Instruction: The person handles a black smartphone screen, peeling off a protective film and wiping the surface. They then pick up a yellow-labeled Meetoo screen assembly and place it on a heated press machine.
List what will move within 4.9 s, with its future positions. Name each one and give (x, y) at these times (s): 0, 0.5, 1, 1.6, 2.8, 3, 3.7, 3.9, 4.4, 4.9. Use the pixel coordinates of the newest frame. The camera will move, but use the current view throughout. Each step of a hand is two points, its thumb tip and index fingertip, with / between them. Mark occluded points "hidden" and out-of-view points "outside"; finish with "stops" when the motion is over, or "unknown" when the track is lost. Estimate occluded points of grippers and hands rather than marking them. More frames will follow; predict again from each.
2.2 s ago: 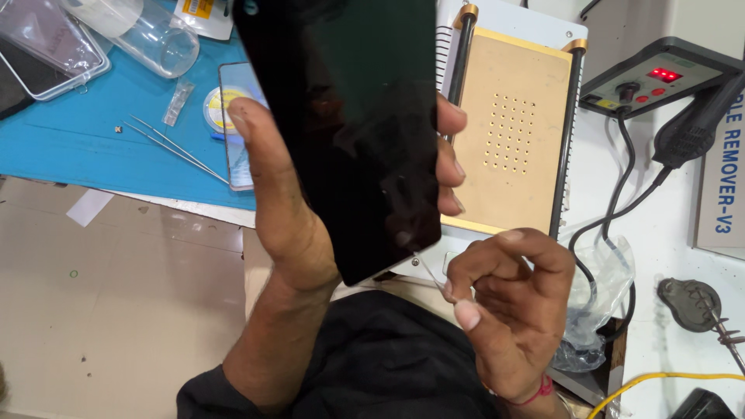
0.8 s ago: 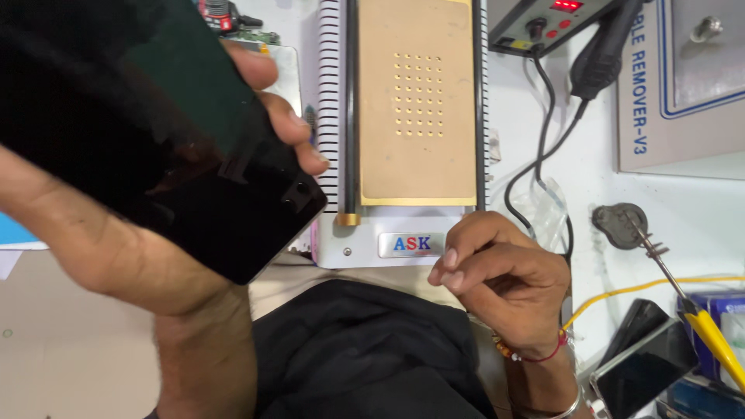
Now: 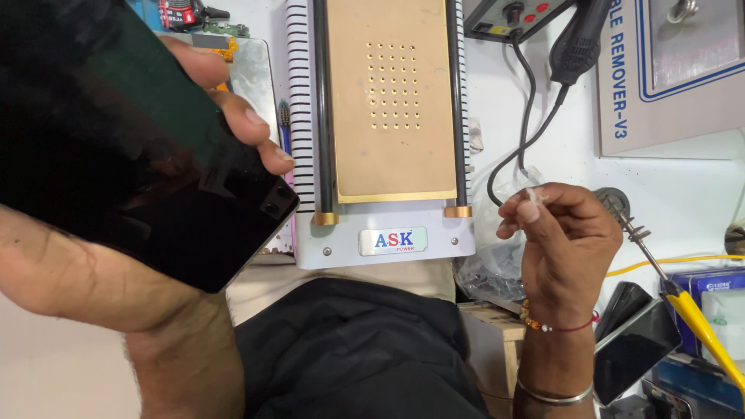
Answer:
black punch-hole smartphone screen: (105, 122) (100, 132) (92, 133) (91, 129) (87, 127) (145, 122) (237, 172) (256, 202) (266, 224) (259, 226)
left hand: outside/(192, 99) outside/(191, 99) outside/(181, 98) outside/(181, 96) outside/(178, 87) outside/(190, 58) (36, 134)/(290, 91) (72, 143)/(314, 111) (68, 166)/(332, 133) (64, 180)/(330, 132)
right hand: (528, 203)/(535, 198) (560, 195)/(553, 195) (549, 170)/(526, 195) (489, 178)/(492, 154) (566, 170)/(572, 153) (620, 194)/(650, 158) (613, 162)/(599, 171) (608, 147)/(594, 156) (613, 147)/(601, 154) (625, 154)/(614, 158)

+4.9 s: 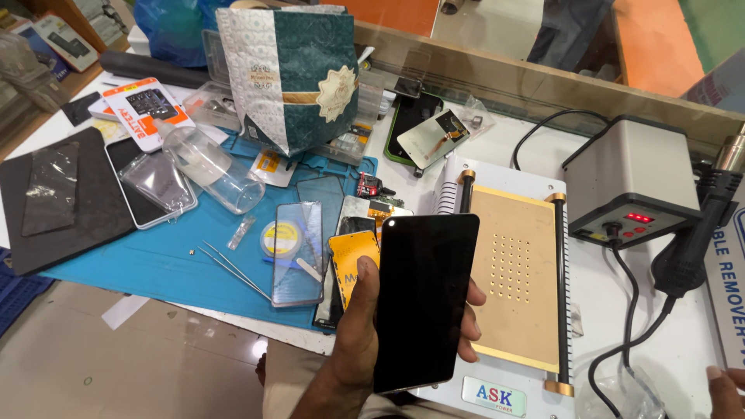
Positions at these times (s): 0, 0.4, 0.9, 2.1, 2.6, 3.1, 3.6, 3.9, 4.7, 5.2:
black punch-hole smartphone screen: (421, 300) (423, 299) (432, 304) (522, 377) (516, 367) (481, 341) (489, 312) (474, 294) (467, 299) (440, 288)
left hand: (356, 257)/(463, 261) (358, 257)/(466, 261) (371, 270)/(472, 274) (481, 385)/(534, 359) (454, 321)/(544, 357) (430, 279)/(522, 307) (463, 300)/(485, 338) (445, 281)/(452, 334) (437, 279)/(429, 335) (410, 265)/(415, 316)
right hand: (723, 345)/(713, 348) (734, 350)/(726, 351) (739, 353)/(732, 353) (594, 382)/(587, 375) outside/(694, 367) (521, 321)/(521, 287) (549, 276)/(518, 280) (475, 315)/(529, 235) (499, 321)/(516, 247) (487, 349)/(492, 268)

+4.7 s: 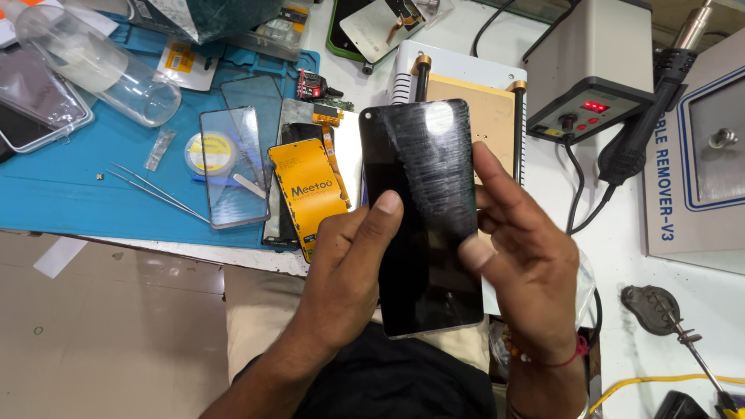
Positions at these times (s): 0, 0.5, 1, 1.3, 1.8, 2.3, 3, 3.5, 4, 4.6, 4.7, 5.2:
black punch-hole smartphone screen: (424, 219) (393, 208) (395, 201) (391, 200) (387, 196) (383, 202) (179, 253) (220, 264) (242, 244) (199, 175) (190, 175) (187, 171)
left hand: (387, 198)/(381, 262) (354, 184)/(365, 243) (357, 183)/(364, 245) (357, 181)/(356, 242) (352, 183)/(352, 241) (365, 206)/(371, 201) (170, 234)/(215, 221) (118, 200)/(167, 193) (220, 243)/(216, 208) (198, 166)/(145, 125) (188, 159)/(131, 122) (301, 209)/(260, 210)
right hand: (460, 241)/(481, 153) (445, 271)/(453, 181) (456, 237)/(466, 202) (464, 250)/(492, 177) (471, 234)/(502, 175) (461, 234)/(500, 182) (211, 365)/(202, 296) (262, 325)/(256, 295) (277, 310)/(271, 276) (283, 353)/(270, 329) (289, 354)/(276, 329) (285, 365)/(273, 346)

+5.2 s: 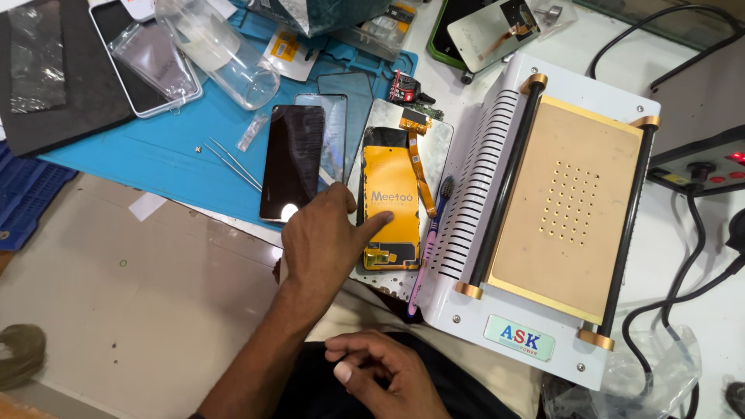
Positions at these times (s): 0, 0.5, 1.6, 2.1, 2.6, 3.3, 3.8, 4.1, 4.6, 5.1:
yellow Meetoo screen assembly: (390, 207) (387, 208) (361, 298) (351, 308) (346, 331) (341, 330) (345, 327) (344, 334) (346, 328) (326, 283)
small clear plastic pick: hidden hidden hidden hidden hidden (298, 261) (246, 238) (249, 200) (157, 129) (128, 169)
left hand: (386, 220)/(346, 213) (381, 258)/(342, 289) (309, 341)/(303, 340) (315, 302)/(315, 319) (314, 276)/(320, 253) (297, 274)/(288, 275) (220, 248)/(224, 249) (219, 227)/(226, 219) (153, 131)/(140, 121) (347, 324)/(292, 233)
right hand: (342, 373)/(333, 349) (348, 358)/(331, 348) (374, 316)/(348, 321) (358, 339)/(344, 328) (365, 345)/(342, 331) (353, 352)/(342, 340) (348, 356)/(343, 343) (349, 358)/(342, 342) (346, 365)/(345, 332) (331, 332)/(332, 301)

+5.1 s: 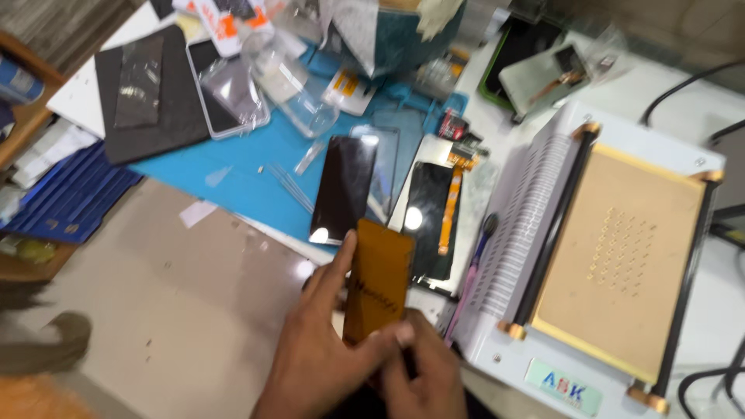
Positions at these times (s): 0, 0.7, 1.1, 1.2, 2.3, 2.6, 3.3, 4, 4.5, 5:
yellow Meetoo screen assembly: (380, 285) (259, 153) (278, 157) (277, 159) stops
cracked black screen with grey back and orange flex cable: (431, 219) (431, 219) (431, 219) (431, 219) (386, 204) (407, 232) (568, 301) (569, 298) (569, 292) (581, 340)
left hand: (396, 326)/(350, 239) (287, 169)/(245, 130) (313, 159)/(286, 132) (311, 159)/(289, 136) (334, 214)/(385, 181) (335, 258)/(425, 216) (459, 326)/(559, 279) (457, 321)/(521, 259) (472, 338)/(548, 269) outside/(588, 286)
right hand: (378, 334)/(378, 307) (368, 365)/(366, 325) (359, 391)/(359, 348) (359, 391)/(360, 351) (366, 414)/(360, 387) (440, 381)/(432, 367) (544, 345)/(602, 345) (553, 341)/(617, 379) (622, 342)/(720, 359) outside

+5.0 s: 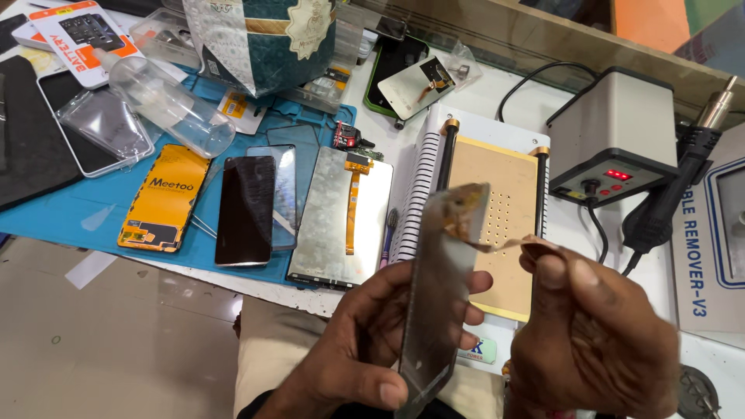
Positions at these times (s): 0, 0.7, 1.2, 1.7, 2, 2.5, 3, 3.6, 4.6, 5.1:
cracked black screen with grey back and orange flex cable: (440, 297) (427, 282) (482, 320) (592, 383) (595, 386) (589, 385) (552, 360) (581, 324) (577, 323) (564, 318)
left hand: (406, 391)/(450, 254) (402, 364)/(434, 254) (432, 397)/(469, 301) (463, 402)/(497, 398) (465, 409)/(488, 404) (449, 394)/(485, 398) (463, 385)/(479, 318) (461, 380)/(481, 295) (448, 368)/(470, 301) (438, 348)/(453, 292)
right hand: (551, 267)/(579, 263) (503, 288)/(519, 266) (556, 408)/(556, 225) outside/(623, 243) outside/(622, 238) outside/(621, 252) (743, 395)/(650, 240) outside/(681, 212) (735, 297)/(667, 205) (709, 313)/(633, 221)

